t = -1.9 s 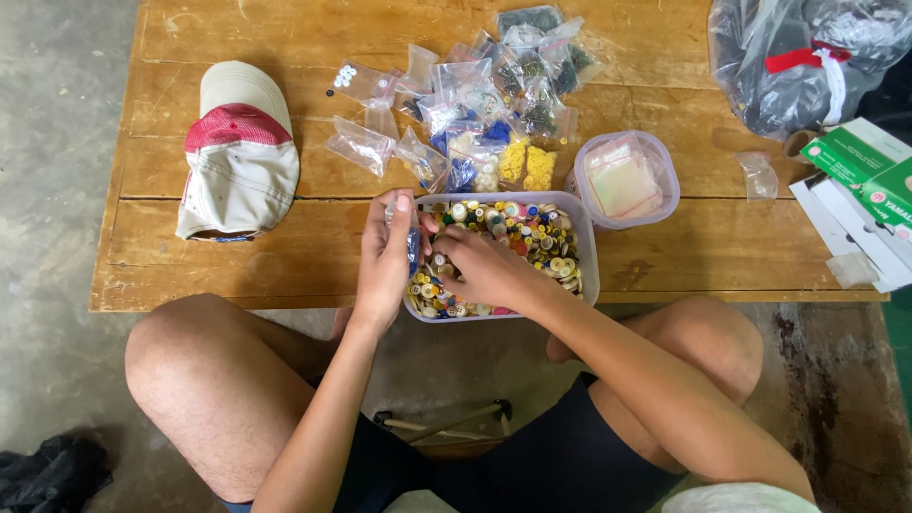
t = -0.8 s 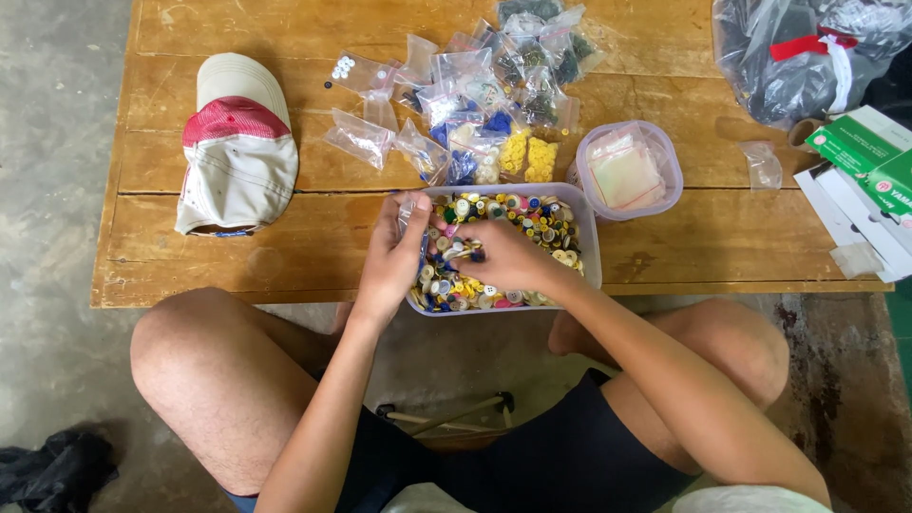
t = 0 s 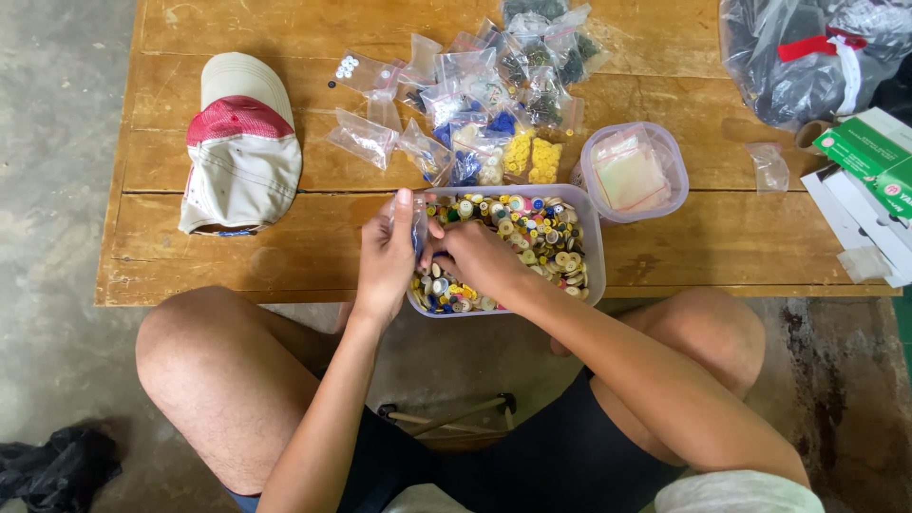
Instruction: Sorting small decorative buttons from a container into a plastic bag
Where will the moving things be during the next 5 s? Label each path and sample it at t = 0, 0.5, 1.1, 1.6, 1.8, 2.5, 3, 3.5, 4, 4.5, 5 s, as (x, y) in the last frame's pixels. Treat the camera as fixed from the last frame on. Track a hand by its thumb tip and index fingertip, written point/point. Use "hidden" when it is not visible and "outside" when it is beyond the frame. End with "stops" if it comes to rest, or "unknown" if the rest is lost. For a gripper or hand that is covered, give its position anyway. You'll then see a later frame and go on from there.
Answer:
small clear bag of blue buttons: (418, 231) (415, 226) (434, 242) (460, 270) (463, 271) (440, 242) (430, 238) (421, 233) (418, 249) stops
left hand: (404, 192)/(439, 199) (439, 210)/(444, 213) (452, 247)/(450, 239) (443, 276)/(464, 261) (449, 281)/(467, 269) (463, 240)/(474, 231) (471, 235)/(467, 226) (457, 221)/(460, 217) (445, 215)/(455, 205) (433, 212)/(449, 200) (427, 204)/(441, 198)
right hand: (432, 264)/(431, 259) (459, 239)/(455, 234) (476, 271)/(484, 274) (498, 270)/(513, 270) (493, 274)/(498, 273) (484, 246)/(481, 240) (484, 240)/(478, 227) (487, 230)/(475, 222) (473, 255)/(458, 255) (469, 256)/(457, 255) (465, 259)/(455, 255)

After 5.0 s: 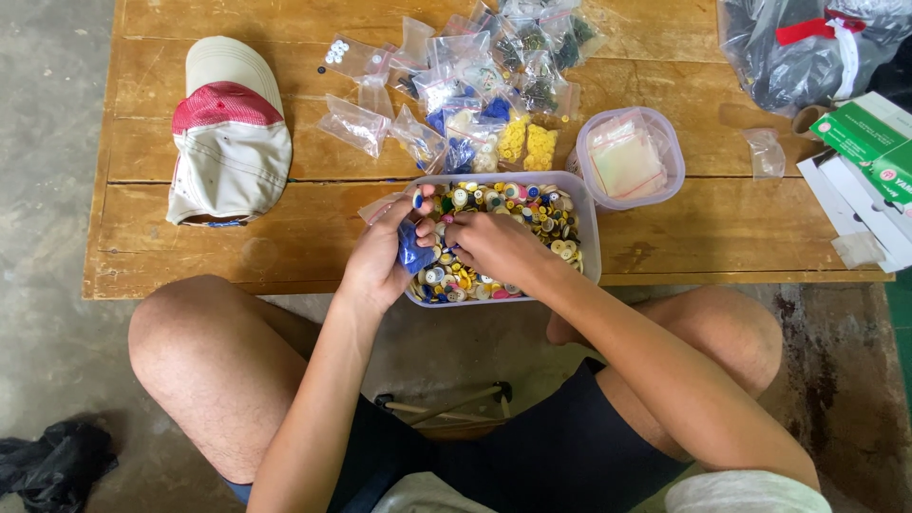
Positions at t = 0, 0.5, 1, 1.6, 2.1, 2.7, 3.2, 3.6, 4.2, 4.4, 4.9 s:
small clear bag of blue buttons: (408, 241) (407, 237) (407, 236) (406, 234) (433, 231) (423, 227) (421, 243) stops
blue button: hidden hidden hidden (463, 227) (481, 222) (482, 211) (479, 215) (466, 215) (439, 225) (438, 228) (445, 232)
left hand: (420, 193)/(434, 187) (414, 185)/(431, 186) (415, 188)/(430, 190) (415, 194)/(431, 193) (481, 230)/(481, 219) (465, 224)/(467, 220) (438, 217)/(451, 193) (451, 221)/(446, 191) (430, 201)/(439, 184) stops
right hand: (459, 249)/(449, 245) (452, 250)/(445, 242) (452, 251)/(444, 245) (474, 231)/(465, 223) (488, 230)/(481, 215) (486, 219)/(481, 205) (484, 220)/(474, 206) (470, 221)/(461, 209) (449, 227)/(435, 216) (440, 229)/(424, 219) (449, 233)/(439, 228)

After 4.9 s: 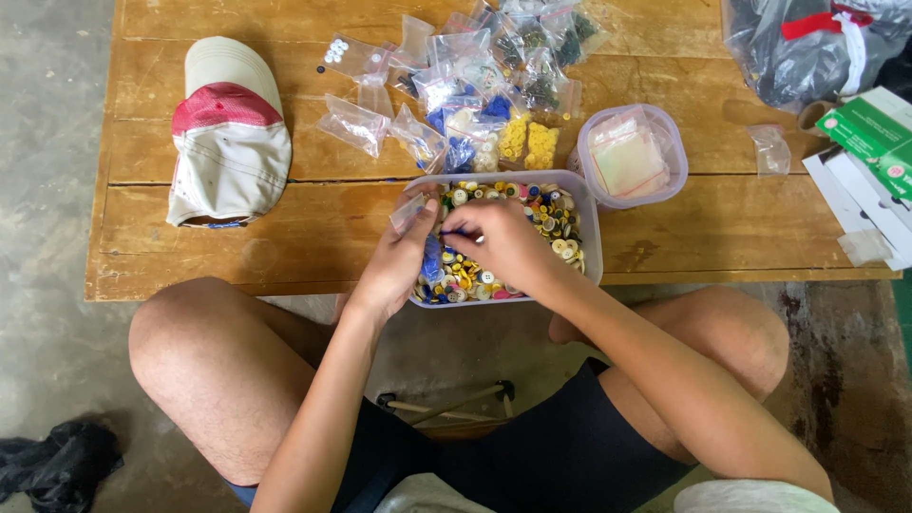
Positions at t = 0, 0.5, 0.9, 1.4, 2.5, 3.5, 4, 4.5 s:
small clear bag of blue buttons: (423, 242) (437, 231) (471, 245) (482, 245) (427, 231) (462, 196) (475, 227) (482, 232)
blue button: (445, 234) (493, 234) hidden hidden (472, 229) (490, 187) (473, 221) hidden
left hand: (431, 198)/(436, 185) (447, 224)/(462, 215) (468, 255)/(483, 228) (474, 251)/(492, 237) (470, 234)/(465, 223) (501, 209)/(482, 197) (492, 242)/(484, 210) (496, 244)/(491, 206)
right hand: (449, 235)/(439, 229) (500, 239)/(495, 229) (507, 253)/(503, 247) (516, 253)/(510, 247) (481, 238)/(469, 226) (499, 194)/(493, 177) (486, 221)/(470, 210) (491, 222)/(479, 210)

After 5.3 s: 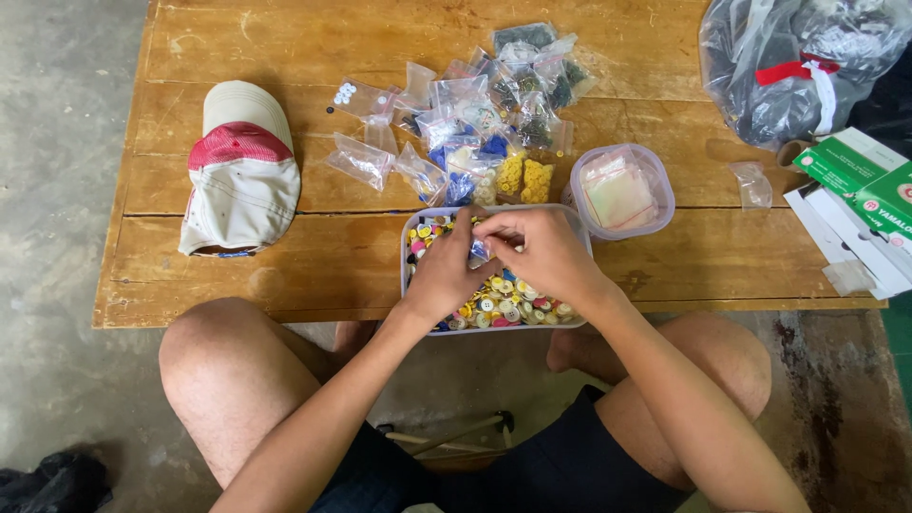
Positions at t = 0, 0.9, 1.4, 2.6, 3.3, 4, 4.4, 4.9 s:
small clear bag of blue buttons: (479, 252) (470, 237) (429, 216) (438, 208) (444, 211) (430, 196) (428, 197) (448, 237)
left hand: (499, 265)/(489, 219) (490, 243)/(480, 238) (433, 213)/(444, 238) (438, 213)/(454, 226) (463, 218)/(463, 237) (452, 192)/(462, 211) (449, 201)/(456, 220) (459, 237)/(457, 263)
right hand: (491, 236)/(473, 230) (497, 218)/(491, 216) (502, 269)/(537, 243) (470, 288)/(470, 240) (509, 247)/(498, 226) (440, 325)/(421, 252) (448, 293)/(432, 258) (513, 268)/(510, 257)

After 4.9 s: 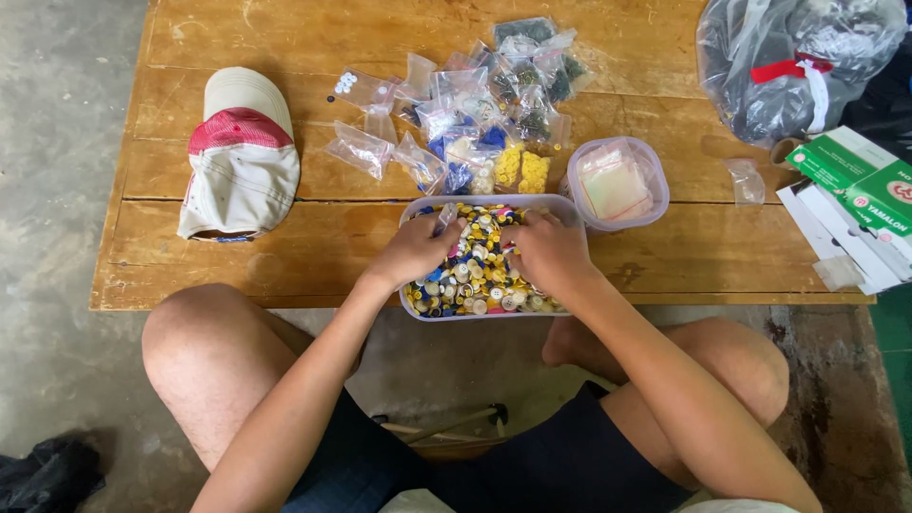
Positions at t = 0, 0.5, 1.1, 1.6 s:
small clear bag of blue buttons: (446, 222) (450, 224) (463, 249) (456, 240)
left hand: (457, 223)/(454, 249) (472, 240)/(462, 212) (450, 258)/(448, 255) (449, 251)/(451, 250)
right hand: (510, 256)/(507, 245) (483, 255)/(472, 253) (472, 266)/(484, 263) (464, 257)/(464, 254)

